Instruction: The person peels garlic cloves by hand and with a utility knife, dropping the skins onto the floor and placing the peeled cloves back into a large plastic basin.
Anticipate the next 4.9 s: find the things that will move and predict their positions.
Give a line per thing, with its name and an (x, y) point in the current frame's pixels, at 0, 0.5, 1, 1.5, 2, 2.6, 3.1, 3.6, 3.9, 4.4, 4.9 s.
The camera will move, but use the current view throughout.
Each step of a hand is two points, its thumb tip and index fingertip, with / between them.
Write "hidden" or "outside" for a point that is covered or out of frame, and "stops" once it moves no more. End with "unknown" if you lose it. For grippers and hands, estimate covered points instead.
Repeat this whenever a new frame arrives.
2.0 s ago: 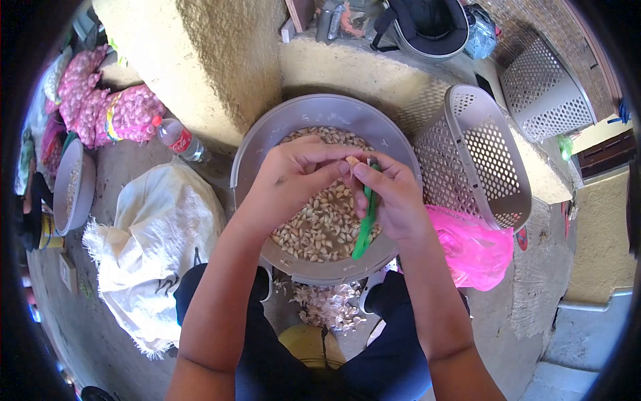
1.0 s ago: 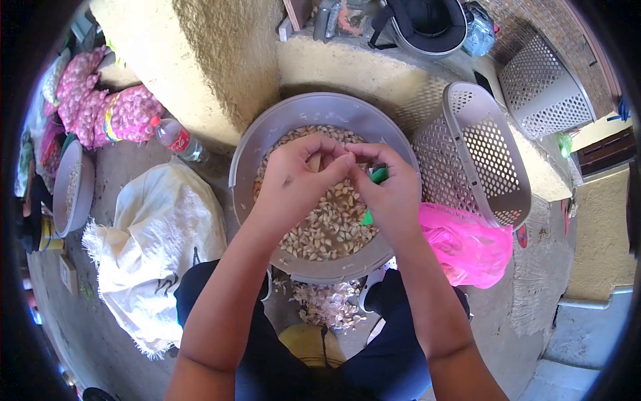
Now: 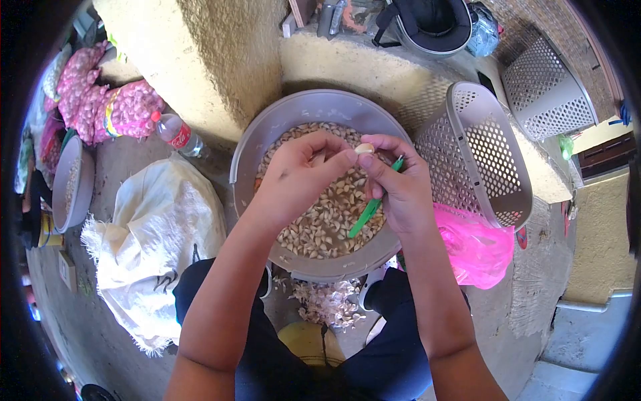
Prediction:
green utility knife: (373, 204) (378, 199) (378, 220) (387, 217) (386, 215) (404, 207) (402, 206) (394, 212) (396, 216) (397, 220) (392, 221)
small garlic clove: (365, 149) (354, 154) (354, 160) (356, 167) (361, 156) (365, 165) (361, 170) (361, 166) hidden hidden hidden
left hand: (351, 158)/(347, 159) (341, 162)/(333, 163) (342, 166)/(337, 168) (340, 174)/(338, 174) (340, 162)/(339, 159) (352, 288)/(356, 280) (357, 175)/(353, 164) (352, 169)/(353, 157) (351, 175)/(357, 162) stops
right hand: (363, 158)/(365, 142) (354, 163)/(355, 152) (360, 160)/(349, 160) (361, 170)/(351, 168) (368, 157)/(357, 159) (371, 166)/(367, 165) (363, 176)/(363, 172) (363, 175)/(358, 168) (365, 179)/(363, 174) (372, 175)/(368, 173) (366, 178)/(368, 175)

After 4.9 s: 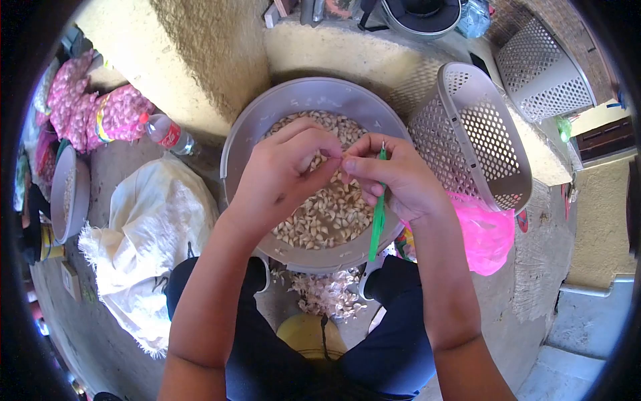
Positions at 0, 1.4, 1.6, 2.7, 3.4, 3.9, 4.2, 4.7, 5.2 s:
green utility knife: (379, 208) (384, 185) (380, 184) (360, 176) (348, 184) (369, 178) (387, 181) (389, 180) (384, 191)
plump garlic clove: hidden (329, 140) (334, 145) (338, 160) (329, 176) (330, 169) (336, 169) (346, 154) (341, 156)
slender tan garlic clove: hidden hidden hidden hidden (305, 198) (292, 206) hidden hidden hidden
left hand: (331, 163)/(334, 152) (333, 149)/(339, 141) (332, 150)/(341, 146) (333, 156)/(334, 169) (320, 162)/(325, 182) (320, 152)/(329, 183) (330, 159)/(337, 178) (343, 156)/(348, 155) (349, 169)/(344, 155)
right hand: (347, 163)/(350, 159) (369, 149)/(364, 138) (357, 163)/(353, 147) (337, 180)/(353, 170) (328, 187)/(343, 180) (341, 184)/(351, 179) (351, 182)/(360, 168) (357, 170)/(361, 153) (356, 165)/(358, 149)

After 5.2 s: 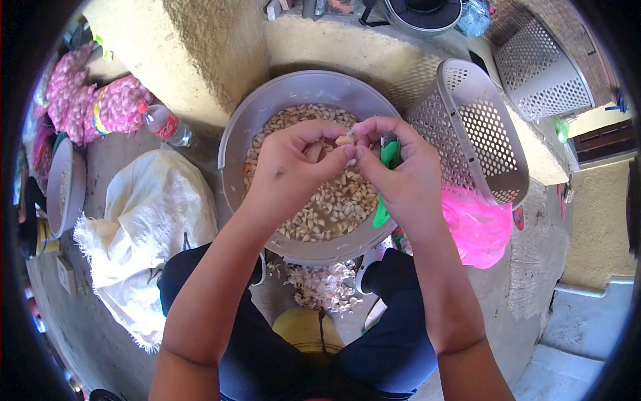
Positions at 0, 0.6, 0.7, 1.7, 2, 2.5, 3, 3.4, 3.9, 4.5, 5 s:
green utility knife: (387, 175) (396, 166) (396, 172) (317, 269) (387, 202) (389, 184) (384, 163) (385, 185) (381, 168) (377, 188) (313, 269)
plump garlic clove: (345, 140) (354, 151) (355, 150) (331, 124) (331, 126) (346, 138) (351, 150) (357, 142) (351, 147) (326, 124) (315, 117)
left hand: (352, 152)/(347, 140) (349, 165)/(347, 147) (349, 164)/(348, 148) (327, 127)/(340, 121) (330, 134)/(338, 120) (351, 144)/(353, 133) (353, 155)/(356, 144) (349, 148)/(355, 139) (347, 146)/(349, 148) (324, 123)/(331, 123) (308, 114)/(316, 114)
right hand: (359, 149)/(362, 133) (371, 146)/(373, 128) (371, 145)/(373, 130) (318, 280)/(310, 270) (355, 155)/(351, 150) (361, 145)/(363, 142) (354, 151)/(365, 149) (363, 146)/(365, 150) (354, 154)/(359, 151) (351, 159)/(354, 155) (313, 283)/(314, 273)

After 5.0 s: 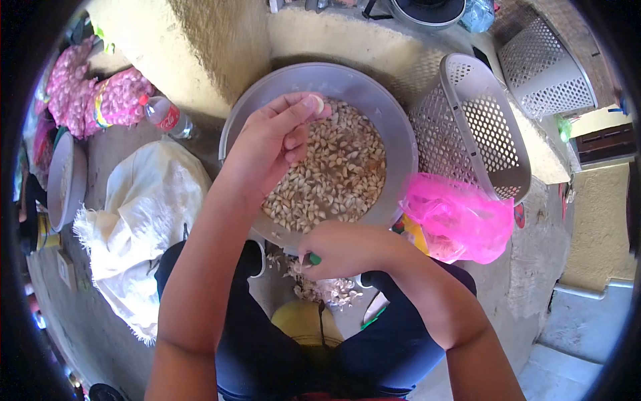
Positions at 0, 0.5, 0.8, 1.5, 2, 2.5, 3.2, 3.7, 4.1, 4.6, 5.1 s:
green utility knife: (312, 260) (368, 194) (360, 158) (380, 154) (363, 150) (384, 141) (376, 152) (372, 149) (382, 169) (358, 147) (369, 153)
plump garlic clove: (317, 104) (322, 119) hidden hidden hidden hidden hidden hidden hidden hidden hidden
garlic clove with pointed papery skin: hidden hidden hidden (322, 146) (322, 129) (335, 120) (338, 124) (339, 130) (332, 113) (326, 109) (321, 102)
left hand: (309, 102)/(317, 102) (316, 116)/(315, 118) (335, 139)/(330, 142) (324, 125)/(345, 118) (314, 112)/(337, 112) (328, 118)/(337, 118) (333, 121)/(342, 120) (334, 127)/(345, 128) (325, 115)/(335, 105) (319, 114)/(326, 101) (309, 96)/(323, 99)
right hand: (312, 274)/(313, 264) (325, 152)/(324, 134) (329, 156)/(332, 133) (355, 153)/(358, 135) (328, 133)/(332, 126) (351, 131)/(353, 116) (351, 144)/(359, 134) (344, 147)/(356, 133) (370, 128)/(359, 123) (351, 155)/(356, 147) (342, 132)/(342, 135)

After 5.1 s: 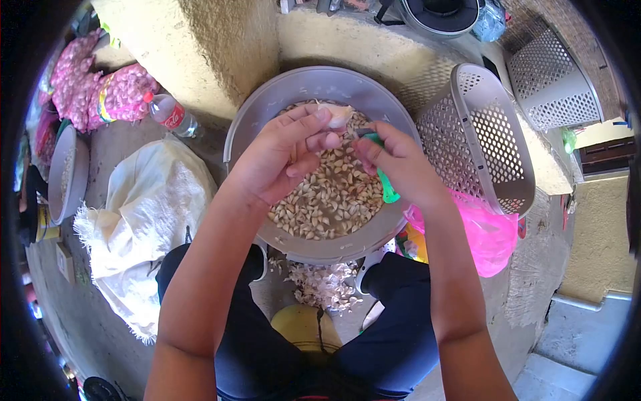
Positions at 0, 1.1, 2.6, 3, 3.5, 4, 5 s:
green utility knife: (382, 168) (387, 151) (388, 150) (387, 153) (382, 166) (376, 167) (367, 173)
garlic clove with pointed papery skin: (337, 115) (358, 146) (357, 145) (358, 144) (357, 160) (352, 163) (344, 166)
left hand: (324, 109)/(338, 111) (352, 129)/(358, 148) (345, 129)/(361, 147) (353, 137)/(361, 134) (355, 145)/(360, 148) (346, 142)/(352, 150) (347, 145)/(344, 157)
right hand: (355, 146)/(354, 147) (358, 157)/(372, 151) (362, 155)/(374, 148) (354, 166)/(371, 154) (345, 188)/(367, 163) (338, 186)/(367, 164) (332, 186)/(356, 161)

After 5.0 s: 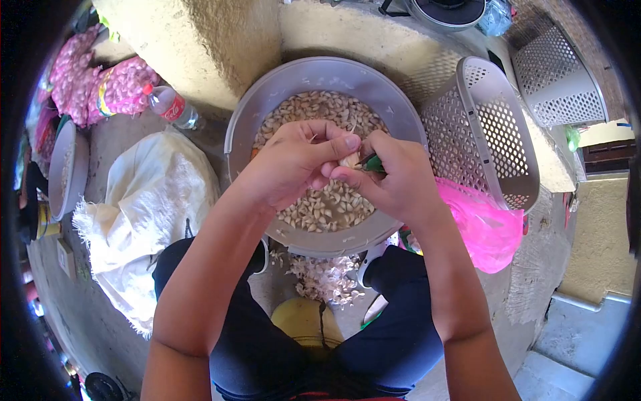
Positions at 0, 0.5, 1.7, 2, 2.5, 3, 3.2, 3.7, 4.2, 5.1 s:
green utility knife: (374, 163) (370, 158) (389, 151) (386, 178) (403, 187) (418, 198) (419, 202) (419, 214) (410, 210) (407, 215)
garlic clove with pointed papery skin: (350, 155) (348, 146) (328, 119) (348, 132) (375, 147) (362, 135) (357, 133) (391, 150) (385, 153) (387, 157)
left hand: (354, 134)/(350, 147) (345, 121)/(353, 134) (318, 96)/(335, 105) (335, 107)/(351, 113) (368, 131)/(375, 132) (343, 113)/(381, 134) (340, 112)/(370, 129) (382, 156)/(382, 146) (372, 166)/(367, 158) (367, 157)/(363, 154)
right hand: (337, 177)/(362, 151) (331, 167)/(364, 152) (345, 157)/(376, 151) (352, 150)/(359, 149) (373, 159)/(376, 159) (404, 150)/(403, 152) (413, 151)/(416, 157) (407, 151)/(393, 143) (392, 157)/(387, 143) (384, 173)/(380, 142)

